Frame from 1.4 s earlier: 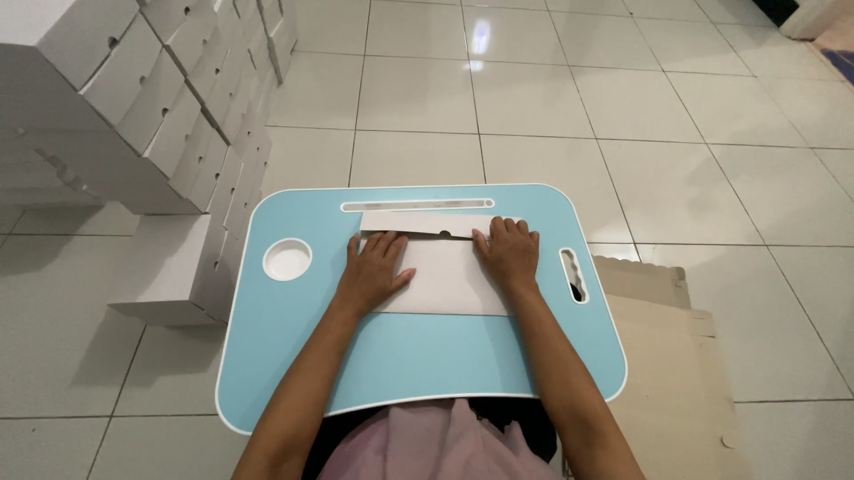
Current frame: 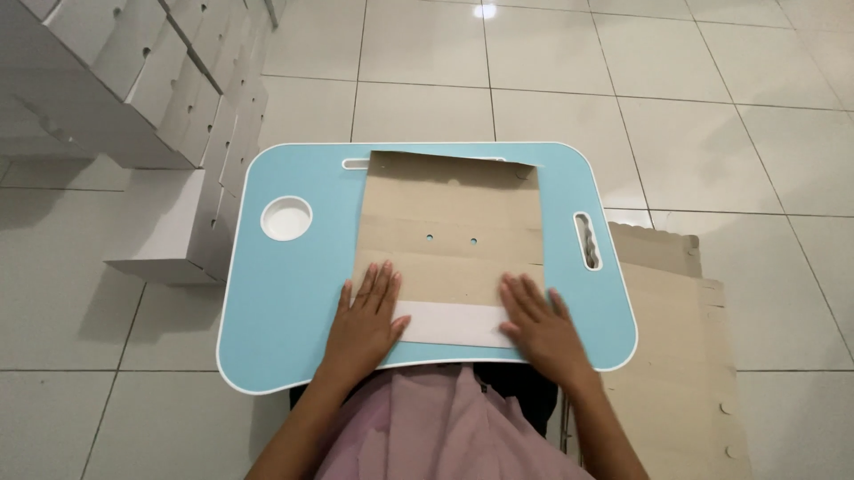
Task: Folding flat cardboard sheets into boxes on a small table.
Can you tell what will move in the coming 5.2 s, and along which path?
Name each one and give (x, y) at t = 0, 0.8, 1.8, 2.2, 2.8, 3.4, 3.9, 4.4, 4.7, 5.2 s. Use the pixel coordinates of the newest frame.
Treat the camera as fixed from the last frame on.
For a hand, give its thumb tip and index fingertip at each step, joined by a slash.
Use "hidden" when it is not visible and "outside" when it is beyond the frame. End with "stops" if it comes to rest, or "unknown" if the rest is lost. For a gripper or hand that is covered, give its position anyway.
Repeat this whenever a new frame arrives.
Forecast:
brown and white cardboard box blank: (451, 249) (455, 232) (452, 212) (448, 210) (440, 209) (440, 210) (453, 208) (455, 238) stops
left hand: (406, 319)/(393, 274) (372, 326)/(373, 328) (454, 330)/(451, 282) (453, 327)/(449, 280) (396, 276)/(396, 235) (404, 208)/(397, 180) (458, 196)/(448, 167) (458, 235)/(447, 202) stops
right hand: (503, 322)/(503, 286) (540, 308)/(542, 319) (533, 231)/(528, 218) (539, 208)/(540, 190) (460, 222)/(478, 192) (460, 223)/(475, 193) (465, 216)/(462, 200) (466, 172)/(465, 143) (555, 155)/(561, 140) (476, 160)/(488, 140)

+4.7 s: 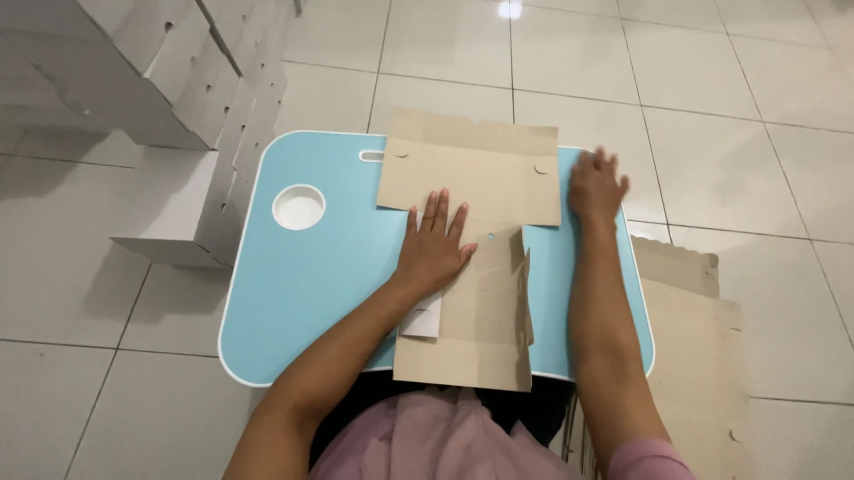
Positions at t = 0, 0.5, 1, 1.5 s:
left hand: (474, 242)/(463, 208) (478, 246)/(466, 210) (366, 160)/(358, 136) (443, 170)/(444, 146)
right hand: (575, 168)/(582, 153) (494, 168)/(507, 148) (484, 168)/(505, 146) (483, 170)/(505, 146)

